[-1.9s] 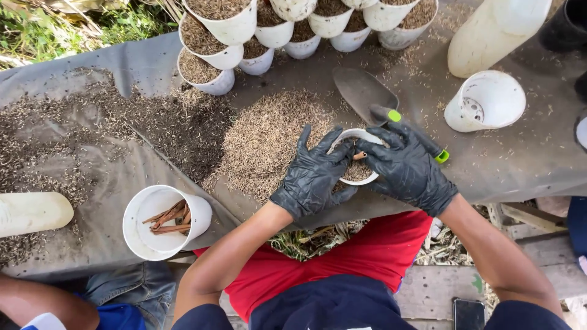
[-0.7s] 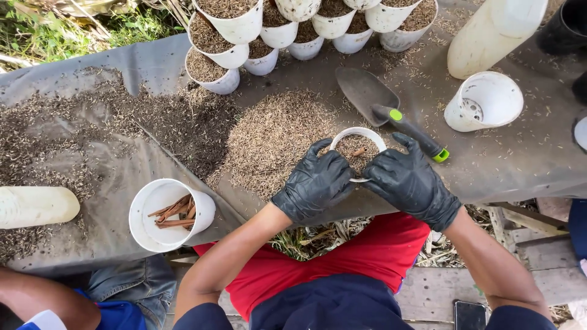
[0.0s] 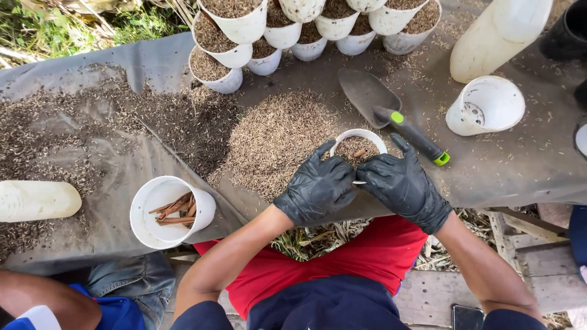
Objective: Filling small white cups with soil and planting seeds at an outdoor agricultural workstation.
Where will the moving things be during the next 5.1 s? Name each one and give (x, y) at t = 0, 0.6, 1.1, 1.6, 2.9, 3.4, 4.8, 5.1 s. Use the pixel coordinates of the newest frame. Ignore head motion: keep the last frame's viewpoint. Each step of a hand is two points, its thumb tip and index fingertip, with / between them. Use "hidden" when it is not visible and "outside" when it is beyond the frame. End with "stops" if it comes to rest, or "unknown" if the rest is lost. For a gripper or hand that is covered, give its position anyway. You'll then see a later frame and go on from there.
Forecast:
left hand: (359, 191)/(343, 176) (359, 188)/(349, 158) (363, 192)/(350, 144) (368, 190)/(364, 145) (360, 181)/(350, 173) (361, 188)/(352, 179) (347, 168)/(345, 167) (360, 191)/(349, 173)
right hand: (359, 188)/(361, 177) (366, 180)/(364, 158) (365, 184)/(365, 147) (358, 184)/(354, 153) (355, 184)/(362, 170) (357, 184)/(361, 172) (365, 175)/(362, 158) (358, 188)/(362, 172)

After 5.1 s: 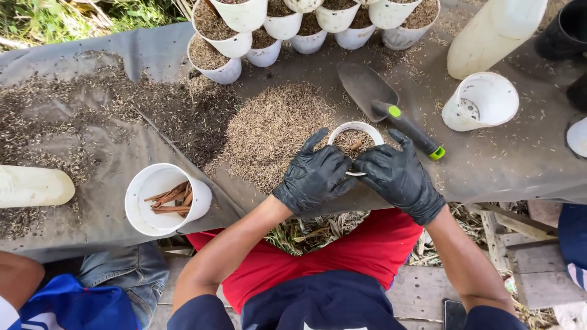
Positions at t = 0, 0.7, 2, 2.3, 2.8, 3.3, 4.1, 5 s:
left hand: (358, 181)/(347, 163) (354, 175)/(350, 143) (360, 186)/(359, 136) (361, 180)/(359, 135) (350, 182)/(343, 147) (354, 178)/(342, 155) (354, 173)/(341, 164) (355, 178)/(350, 165)
right hand: (356, 179)/(360, 164) (354, 175)/(357, 155) (352, 175)/(351, 138) (351, 172)/(352, 137) (359, 177)/(362, 146) (356, 175)/(362, 157) (365, 174)/(367, 162) (372, 176)/(374, 160)

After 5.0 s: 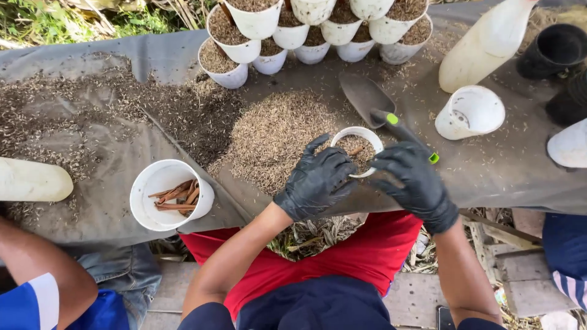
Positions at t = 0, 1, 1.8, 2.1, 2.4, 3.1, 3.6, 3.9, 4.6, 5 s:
small white cup with soil and a cutting: (357, 152) (357, 152) (357, 152) (357, 152) (357, 152) (357, 152) (357, 152) (357, 152) (360, 157) (308, 180)
left hand: (356, 183)/(351, 170) (362, 261)/(355, 260) (351, 259)/(341, 262) (288, 259)/(285, 250) (266, 264)/(243, 254) (258, 237)/(246, 228) (291, 254)/(289, 244) (295, 257)/(291, 247) (374, 182)/(341, 133) (326, 209)/(275, 155)
right hand: (371, 181)/(373, 166) (435, 212)/(437, 208) (432, 224)/(438, 226) (424, 215)/(435, 213) (389, 224)/(407, 206) (377, 220)/(394, 204) (397, 240)/(398, 235) (422, 195)/(430, 187) (407, 151)/(413, 131) (408, 138)/(409, 120)

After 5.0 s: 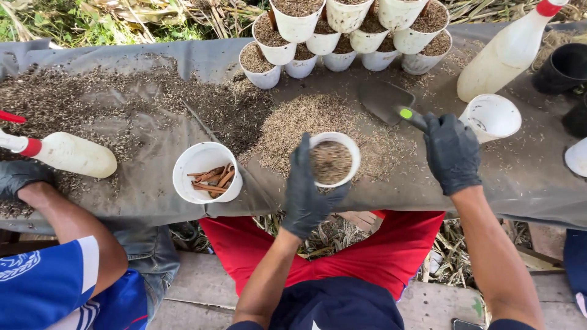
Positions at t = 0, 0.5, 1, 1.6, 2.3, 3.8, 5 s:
small white cup with soil and a cutting: (332, 160) (296, 167) (317, 141) (361, 122) (371, 123) (373, 128) (346, 112)
gray garden trowel with green accents: (402, 112) (367, 119) (388, 122) (447, 99) (442, 101) (430, 102) (451, 144)
left hand: (349, 186)/(306, 132) (312, 185)/(263, 140) (336, 163)/(300, 113) (377, 141)/(346, 88) (392, 140)/(357, 89) (384, 146)/(365, 100) (364, 132)/(327, 77)
right hand: (426, 132)/(428, 115) (392, 137)/(393, 125) (421, 140)/(420, 127) (508, 105)/(501, 81) (503, 97)/(494, 77) (486, 95)/(483, 77) (498, 154)/(499, 134)

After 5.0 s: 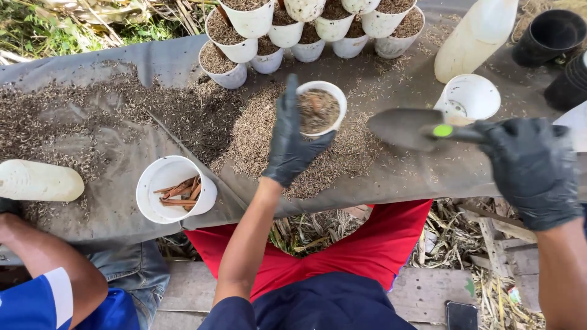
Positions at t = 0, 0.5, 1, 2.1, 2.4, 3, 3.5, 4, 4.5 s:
small white cup with soil and a cutting: (319, 109) (267, 119) (347, 119) (356, 128) (355, 128) (354, 126) (352, 128) (351, 130) (282, 111)
gray garden trowel with green accents: (433, 131) (361, 137) (446, 112) (422, 108) (425, 107) (413, 103) (415, 107) (415, 115) (401, 130)
left hand: (337, 131)/(290, 77) (292, 135)/(236, 89) (360, 139)/(331, 88) (363, 148)/(341, 94) (367, 145)/(340, 92) (366, 151)/(336, 92) (364, 149)/(334, 92) (363, 148)/(336, 93) (304, 129)/(253, 80)
right hand: (479, 141)/(479, 121) (399, 144)/(394, 127) (492, 128)/(497, 107) (476, 113)/(471, 98) (479, 112)/(475, 99) (464, 109)/(461, 97) (467, 120)/(461, 104) (469, 127)/(462, 112) (437, 141)/(430, 126)

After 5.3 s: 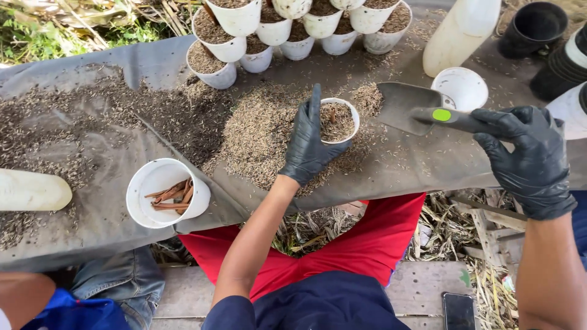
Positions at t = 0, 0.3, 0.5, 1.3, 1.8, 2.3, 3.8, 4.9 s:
small white cup with soil and a cutting: (335, 121) (340, 125) (342, 127) (343, 127) (341, 127) (340, 127) (311, 119) (336, 128)
gray garden trowel with green accents: (431, 113) (413, 114) (413, 116) (413, 114) (411, 123) (412, 127) (410, 127) (405, 118)
left hand: (352, 140)/(314, 86) (349, 150)/(323, 96) (351, 148)/(323, 96) (351, 151)/(333, 105) (347, 155)/(333, 111) (347, 158)/(335, 113) (330, 139)/(285, 87) (347, 151)/(333, 105)
right hand: (476, 132)/(479, 113) (463, 128)/(461, 109) (465, 129)/(461, 110) (467, 124)/(456, 109) (459, 135)/(455, 119) (458, 145)/(456, 127) (449, 152)/(451, 132) (460, 132)/(443, 120)

